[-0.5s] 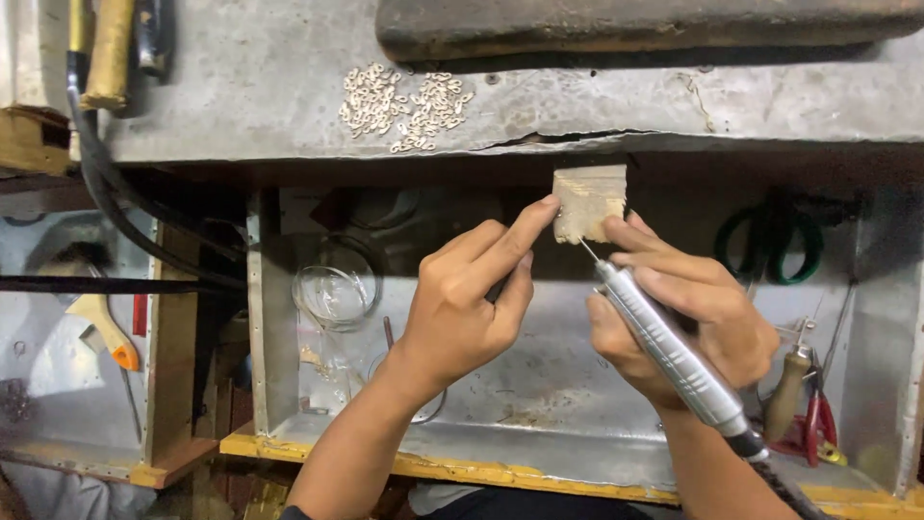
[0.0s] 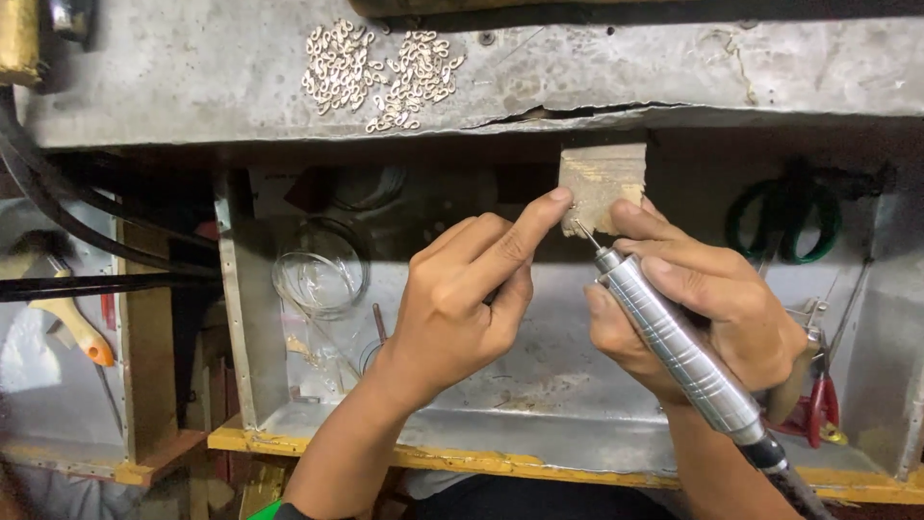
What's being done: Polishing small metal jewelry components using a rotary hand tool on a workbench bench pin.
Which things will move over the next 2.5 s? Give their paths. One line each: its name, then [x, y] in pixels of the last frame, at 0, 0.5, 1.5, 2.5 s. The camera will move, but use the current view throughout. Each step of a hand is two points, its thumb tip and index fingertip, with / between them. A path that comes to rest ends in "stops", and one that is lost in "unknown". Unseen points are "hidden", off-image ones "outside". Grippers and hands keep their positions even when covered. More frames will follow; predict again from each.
left hand: [520, 243]/[560, 197] [499, 257]/[566, 193] stops
right hand: [587, 287]/[652, 268] [590, 266]/[642, 263] [626, 287]/[630, 264] [611, 301]/[634, 251]

